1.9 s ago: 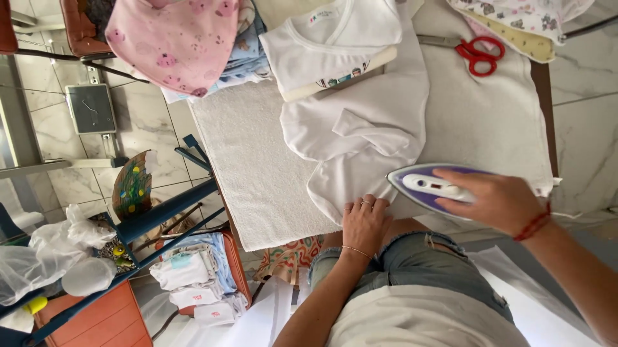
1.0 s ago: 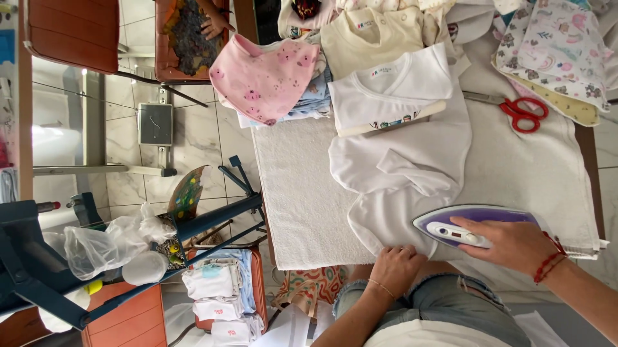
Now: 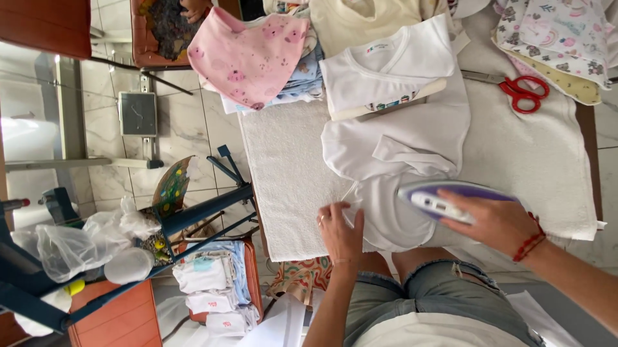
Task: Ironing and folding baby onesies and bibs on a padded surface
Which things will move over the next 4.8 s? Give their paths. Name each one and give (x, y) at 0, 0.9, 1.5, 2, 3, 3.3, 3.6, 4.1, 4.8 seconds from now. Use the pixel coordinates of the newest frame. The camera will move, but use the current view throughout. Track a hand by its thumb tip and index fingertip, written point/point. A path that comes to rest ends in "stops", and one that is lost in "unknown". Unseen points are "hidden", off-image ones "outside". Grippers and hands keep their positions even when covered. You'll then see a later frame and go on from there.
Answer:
purple and white iron: (456, 202) (416, 207) (400, 204) (420, 200) (438, 217) (408, 227) (463, 201) (451, 206) (460, 220)
left hand: (360, 212)/(348, 206) (340, 220)/(337, 216) (336, 218)/(322, 217) (335, 219)/(324, 219) (333, 219)/(327, 220) (333, 217)/(328, 218) (348, 238)/(355, 233) (416, 250)/(422, 245) (412, 258)/(412, 265)
right hand: (446, 224)/(438, 192) (407, 230)/(394, 202) (386, 216)/(384, 186) (411, 215)/(402, 186) (428, 252)/(406, 230) (393, 261)/(375, 236) (453, 231)/(428, 209) (440, 229)/(424, 201) (452, 256)/(428, 236)

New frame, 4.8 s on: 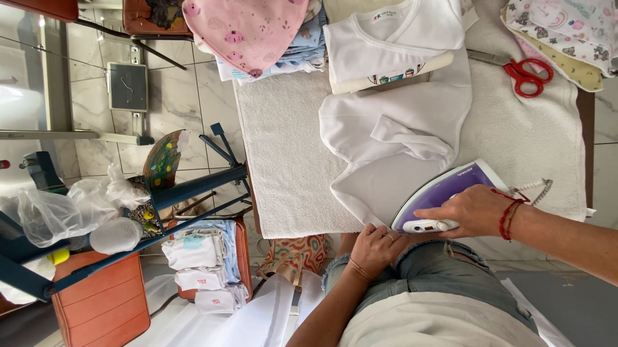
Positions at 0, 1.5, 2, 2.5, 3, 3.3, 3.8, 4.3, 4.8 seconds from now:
purple and white iron: (452, 200) (396, 206) (469, 193) (392, 203) (409, 191) (419, 181) (397, 192) (394, 201) (564, 188)
white long-sleeved baby onesie: (396, 149) (397, 143) (403, 131) (399, 132) (407, 129) (406, 130) (406, 131) (404, 132) (425, 145)
left hand: (402, 233)/(402, 240) (305, 207)/(302, 212) (407, 156)/(406, 153) (441, 142)/(437, 130) (465, 128)/(454, 125) (463, 131)/(455, 127) (463, 128)/(451, 130) (458, 130)/(448, 131) (448, 169)/(443, 156)
right hand: (441, 235)/(419, 215) (380, 236)/(362, 212) (461, 196)/(475, 166) (405, 198)/(429, 187) (424, 185)/(444, 184) (437, 175)/(459, 175) (409, 188)/(432, 179) (408, 195)/(426, 180) (579, 185)/(603, 153)

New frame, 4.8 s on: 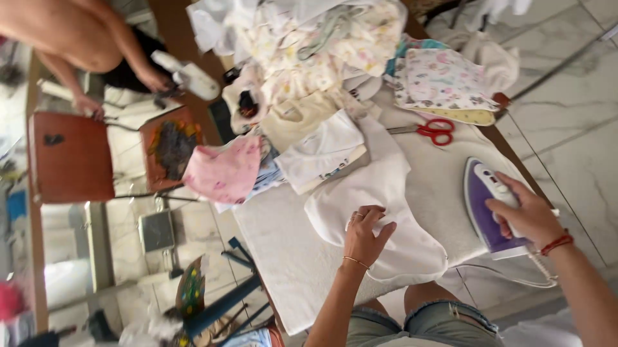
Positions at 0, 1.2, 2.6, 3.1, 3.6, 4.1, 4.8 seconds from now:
purple and white iron: (492, 207) (485, 194) stops
white long-sleeved baby onesie: (372, 212) (338, 263) (351, 247) stops
left hand: (391, 225)/(385, 217) (295, 260)/(273, 245) (279, 243)/(273, 239) (352, 232)/(347, 227) (380, 239)/(366, 233) (374, 236)/(362, 233) (378, 240)/(372, 233)
right hand: (489, 205)/(496, 175) (393, 211)/(379, 189) (376, 233)/(381, 226) (388, 221)/(385, 217) (381, 229)/(379, 225) (375, 228)/(375, 225) (376, 227)/(375, 225)

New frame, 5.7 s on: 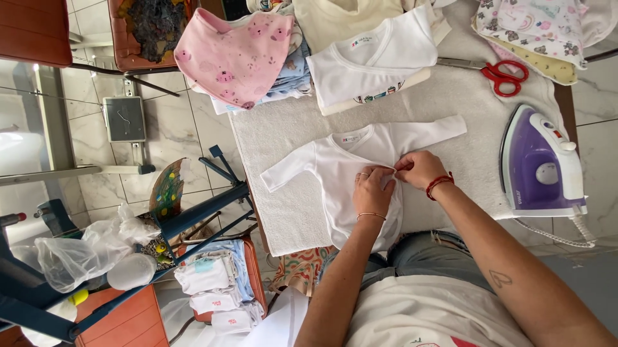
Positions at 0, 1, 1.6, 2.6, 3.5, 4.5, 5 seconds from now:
left hand: (392, 183)/(391, 173) (296, 176)/(299, 171) (347, 203)/(334, 203) (365, 190)/(364, 182) (349, 235)/(353, 234) (306, 186)/(305, 184) (302, 162)/(294, 165)
right hand: (396, 175)/(396, 168) (392, 171)/(406, 163) (393, 172)/(406, 163) (362, 210)/(359, 177) (398, 211)/(392, 206) (358, 212)/(350, 209) (342, 233)/(323, 202)

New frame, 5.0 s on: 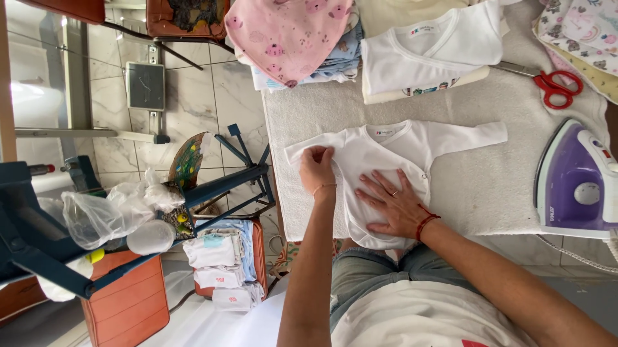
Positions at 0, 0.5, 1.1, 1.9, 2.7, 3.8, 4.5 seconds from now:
left hand: (334, 150)/(325, 152) (394, 180)/(380, 147) (419, 210)/(414, 164) (411, 217)/(405, 178) (409, 198)/(407, 151) (426, 212)/(422, 165) (333, 154)/(320, 144)
right hand: (367, 226)/(354, 192) (399, 212)/(419, 171) (427, 162)/(435, 160) (411, 219)/(406, 193) (416, 200)/(418, 167) (435, 177)/(441, 177) (479, 140)/(484, 134)

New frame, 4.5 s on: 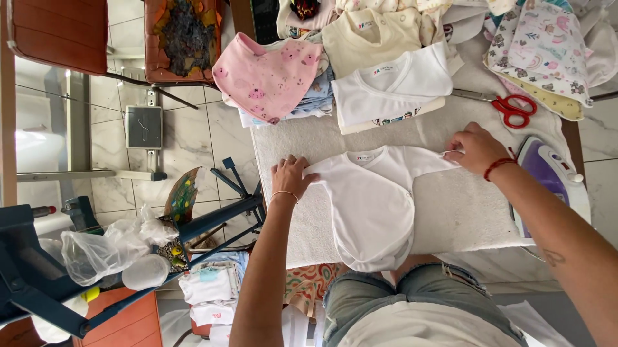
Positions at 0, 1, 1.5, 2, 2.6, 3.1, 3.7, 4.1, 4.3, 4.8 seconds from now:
white long-sleeved baby onesie: (373, 206) (373, 200) (374, 193) stops
left hand: (318, 178)/(306, 169) (295, 255)/(300, 254) (386, 250)/(382, 224) (383, 261)/(361, 226) (365, 211)/(382, 216) (376, 235)/(370, 218) (375, 237)/(367, 238) (375, 240)/(361, 230) (366, 238)/(360, 224) (384, 258)/(370, 223)
right hand: (449, 157)/(453, 152) (510, 223)/(487, 215) (407, 214)/(402, 211) (433, 211)/(430, 199) (409, 228)/(407, 224) (411, 225)/(406, 221) (404, 229)/(400, 218) (403, 229)/(400, 219) (399, 232)/(399, 219) (420, 223)/(421, 218)

